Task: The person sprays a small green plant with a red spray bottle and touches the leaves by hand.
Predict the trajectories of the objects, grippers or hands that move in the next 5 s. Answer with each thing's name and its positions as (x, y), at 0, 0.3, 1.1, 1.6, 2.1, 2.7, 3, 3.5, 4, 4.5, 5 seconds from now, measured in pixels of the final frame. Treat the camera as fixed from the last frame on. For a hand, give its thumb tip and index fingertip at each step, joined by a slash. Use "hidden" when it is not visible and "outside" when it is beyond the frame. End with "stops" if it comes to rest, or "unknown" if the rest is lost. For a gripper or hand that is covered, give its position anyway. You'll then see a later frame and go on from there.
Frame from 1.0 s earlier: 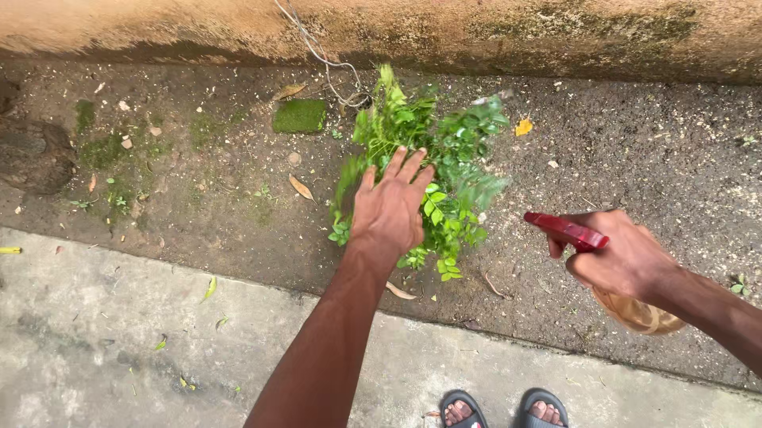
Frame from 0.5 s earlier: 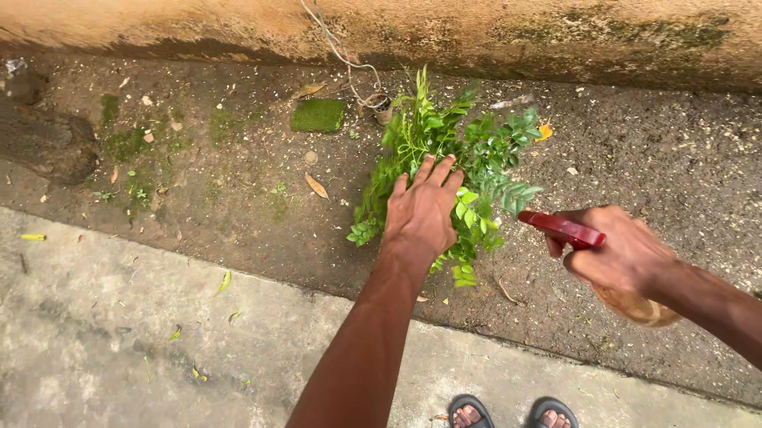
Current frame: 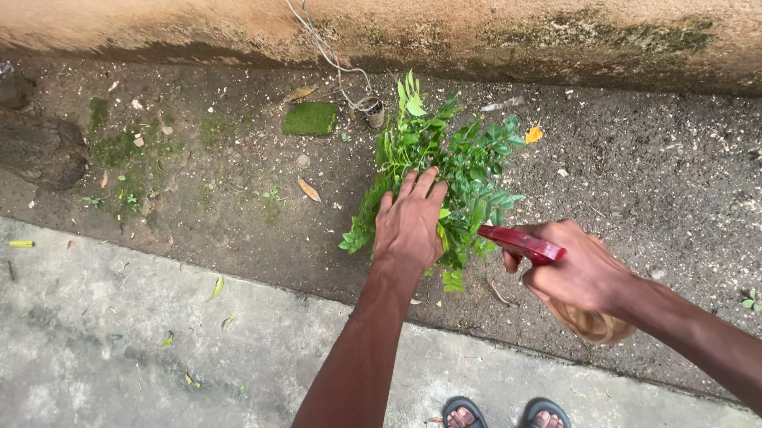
amber spray bottle with red trigger: (569, 288) (587, 278) (582, 287) (606, 265) outside hidden hidden hidden hidden hidden hidden
left hand: (423, 240)/(439, 186) (431, 246)/(446, 190) (436, 255)/(442, 196) (444, 224)/(451, 204) (548, 130)/(533, 105) unknown
right hand: (534, 267)/(512, 256) (555, 259)/(532, 252) (554, 266)/(525, 244) (568, 251)/(551, 222) outside unknown

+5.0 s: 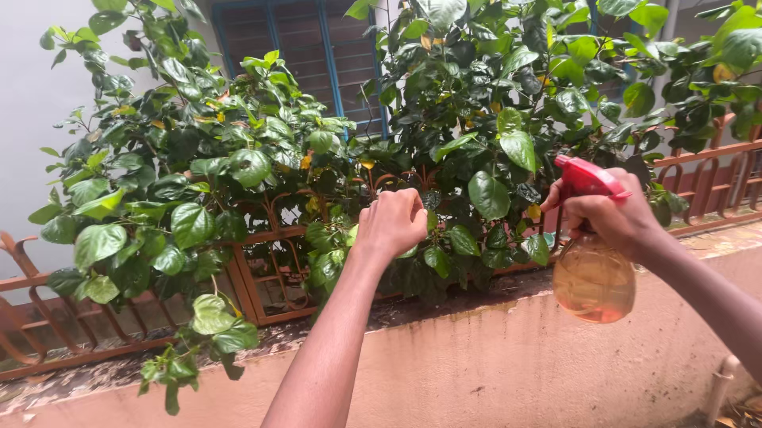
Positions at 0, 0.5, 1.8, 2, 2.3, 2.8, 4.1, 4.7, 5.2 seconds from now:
amber spray bottle with red trigger: (593, 252) (577, 225) (712, 192) (744, 182) outside outside outside outside outside
left hand: (419, 214)/(416, 212) (407, 224)/(398, 225) (549, 206)/(534, 209) (576, 191)/(561, 194) (619, 163)/(604, 166) (689, 136)/(677, 138) outside/(755, 101) outside outside
right hand: (573, 210)/(557, 205) (553, 190)/(539, 193) (694, 146)/(676, 151) (724, 137)/(709, 140) outside/(757, 122) outside outside outside outside

